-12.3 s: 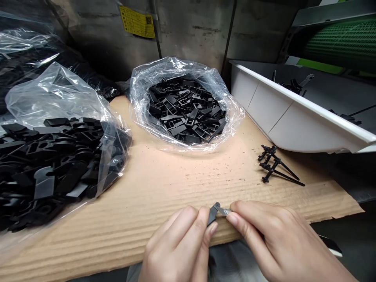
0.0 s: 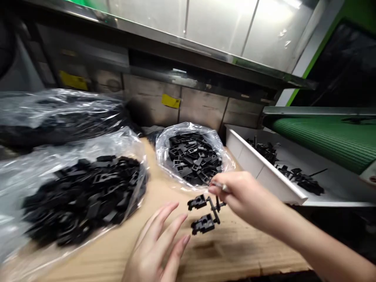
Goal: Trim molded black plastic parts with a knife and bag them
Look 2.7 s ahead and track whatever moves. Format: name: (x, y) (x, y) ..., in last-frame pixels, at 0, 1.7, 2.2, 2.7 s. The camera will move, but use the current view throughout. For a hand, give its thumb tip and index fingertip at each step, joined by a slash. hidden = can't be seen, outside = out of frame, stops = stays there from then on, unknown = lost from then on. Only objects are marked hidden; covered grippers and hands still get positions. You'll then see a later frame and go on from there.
metal craft knife: (220, 186) (248, 233) (227, 235) (224, 240)
black plastic runner: (215, 207) (249, 210) stops
small black plastic clip: (197, 203) (191, 209) stops
black molded plastic part: (203, 226) (212, 239) (210, 246) (211, 244)
left hand: (183, 242)/(187, 218) (212, 237)/(210, 226) (212, 248)/(217, 236) (207, 249)/(218, 231)
right hand: (214, 187)/(224, 203) (253, 257)/(245, 221) (237, 246)/(228, 234) (229, 243)/(226, 256)

